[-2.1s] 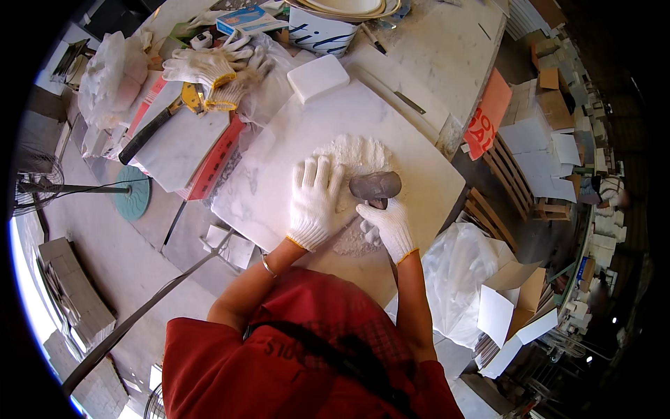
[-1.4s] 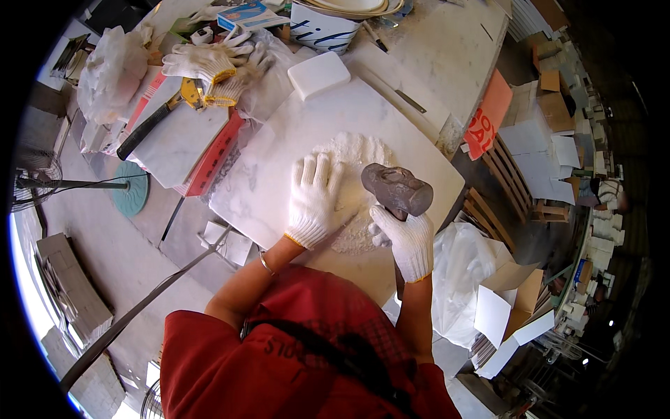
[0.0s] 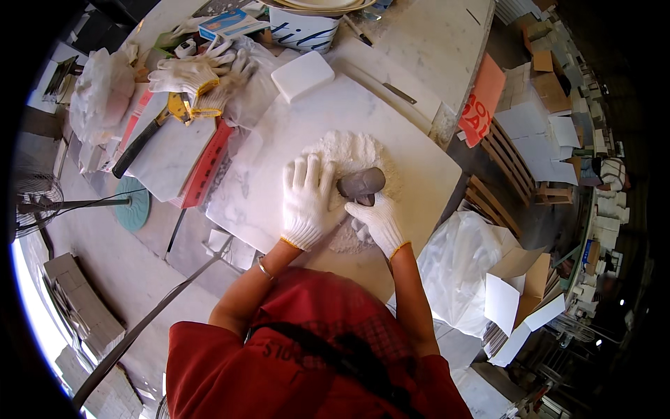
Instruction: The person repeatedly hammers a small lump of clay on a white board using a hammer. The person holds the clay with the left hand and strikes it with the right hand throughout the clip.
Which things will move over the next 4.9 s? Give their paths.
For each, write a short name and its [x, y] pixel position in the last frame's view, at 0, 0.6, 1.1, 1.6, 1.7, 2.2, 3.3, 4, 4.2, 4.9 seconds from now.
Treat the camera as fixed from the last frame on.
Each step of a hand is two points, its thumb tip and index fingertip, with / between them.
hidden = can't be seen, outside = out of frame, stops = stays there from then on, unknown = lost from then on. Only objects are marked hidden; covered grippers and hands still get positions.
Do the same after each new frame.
metal-headed club hammer: [361, 184] [364, 187] [364, 185] [362, 186] [369, 188] [367, 186] [367, 186] [391, 188] [366, 191] [364, 187]
right hand: [350, 203]/[358, 195] [350, 206]/[356, 207] [348, 206]/[356, 204] [346, 206]/[354, 208] [353, 206]/[359, 206] [351, 207]/[357, 202] [351, 206]/[356, 207] [368, 208]/[371, 205] [350, 209]/[356, 208] [348, 206]/[355, 206]

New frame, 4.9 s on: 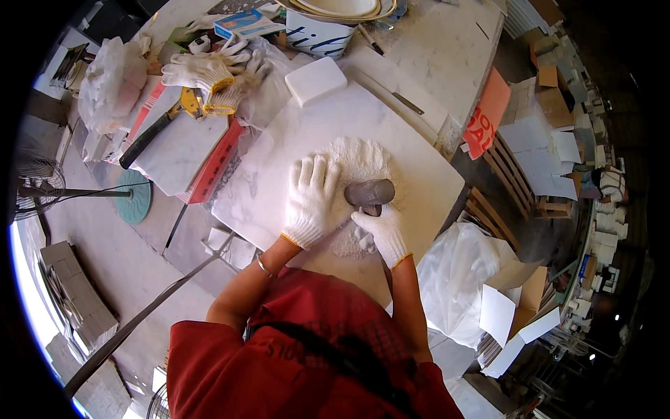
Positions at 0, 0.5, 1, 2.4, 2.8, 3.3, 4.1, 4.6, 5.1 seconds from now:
metal-headed club hammer: [370, 194] [363, 194] [364, 195] [386, 200] [375, 192] [373, 192] [411, 234] [403, 267] [398, 266]
pile of crushed white powder: [351, 175] [351, 175] [351, 175] [351, 175] [351, 175] [351, 175] [351, 175] [414, 212] [384, 203]
left hand: [352, 200]/[337, 165] [346, 200]/[339, 168] [352, 202]/[339, 168] [352, 207]/[341, 168] [351, 207]/[339, 169] [353, 203]/[340, 167] [343, 201]/[332, 164] [368, 191]/[367, 159] [370, 247]/[387, 231]
right hand: [353, 211]/[360, 212] [350, 210]/[358, 209] [353, 212]/[362, 209] [363, 217]/[367, 218] [360, 215]/[365, 216] [359, 214]/[364, 214] [393, 250]/[397, 248] [387, 275]/[387, 276] [384, 272]/[383, 278]

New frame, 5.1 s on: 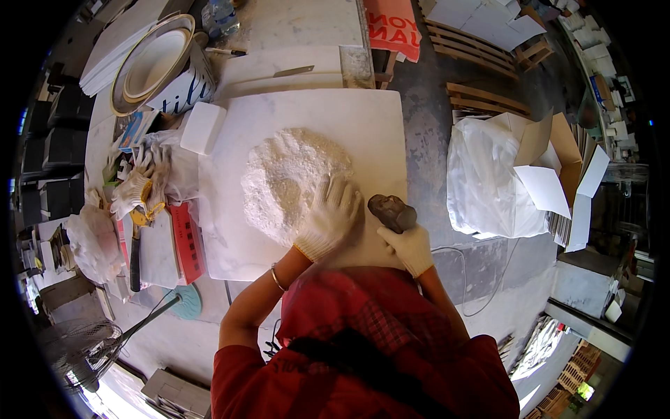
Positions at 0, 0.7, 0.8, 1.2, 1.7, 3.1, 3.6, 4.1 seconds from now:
metal-headed club hammer: [392, 214] [391, 213] [391, 214] [381, 211] [380, 209] [310, 179] [311, 169] [306, 170]
pile of crushed white powder: [294, 185] [291, 187] [287, 186] [321, 181] [324, 187] [275, 171] stops
left hand: [349, 216]/[354, 191] [361, 195]/[365, 174] [360, 184]/[362, 164] [304, 182]/[303, 168] [314, 185]/[307, 158] [301, 197]/[262, 174] stops
right hand: [380, 229]/[387, 233] [379, 228]/[386, 232] [380, 227]/[386, 231] [375, 224]/[385, 221] [373, 225]/[383, 221] [303, 205]/[313, 198] [304, 193]/[313, 189] [300, 196]/[306, 187]

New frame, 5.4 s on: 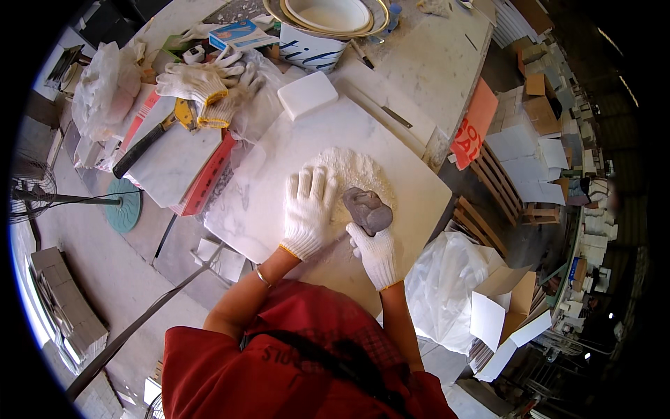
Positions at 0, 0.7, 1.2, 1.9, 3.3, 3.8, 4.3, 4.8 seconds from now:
metal-headed club hammer: [367, 211] [358, 205] [359, 208] [372, 205] [357, 208] [383, 195] [379, 202] [385, 201]
right hand: [348, 226]/[355, 220] [345, 221]/[351, 218] [343, 223]/[349, 220] [355, 221]/[360, 220] [344, 221]/[350, 219] [363, 212]/[370, 208] [357, 216]/[365, 213] [363, 217]/[368, 213]

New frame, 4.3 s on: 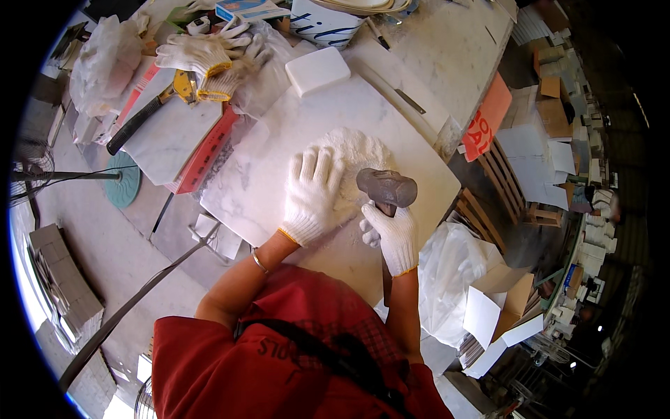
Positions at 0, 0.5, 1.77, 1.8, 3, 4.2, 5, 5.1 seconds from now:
metal-headed club hammer: [386, 189] [394, 189] [367, 185] [368, 186] [375, 183] [390, 191] [365, 184] [375, 185]
right hand: [362, 203]/[370, 200] [369, 204]/[374, 199] [352, 203]/[358, 202] [352, 200]/[357, 200] [357, 199]/[362, 198] [363, 202]/[367, 201] [349, 200]/[356, 201] [357, 201]/[361, 201]

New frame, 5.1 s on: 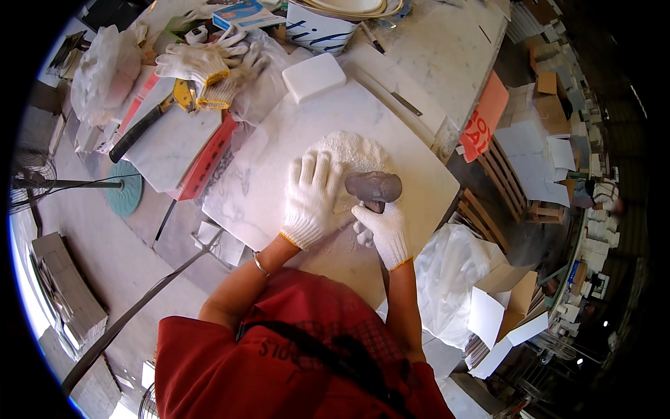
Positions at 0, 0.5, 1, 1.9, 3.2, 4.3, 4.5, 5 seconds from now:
metal-headed club hammer: [373, 189] [367, 186] [369, 184] [363, 191] [379, 192] [384, 185] [394, 163] [385, 183]
right hand: [355, 204]/[360, 204] [351, 204]/[356, 200] [353, 201]/[359, 202] [350, 204]/[357, 203] [358, 208]/[363, 208] [363, 200]/[369, 196] [373, 182]/[380, 178] [366, 202]/[371, 196]

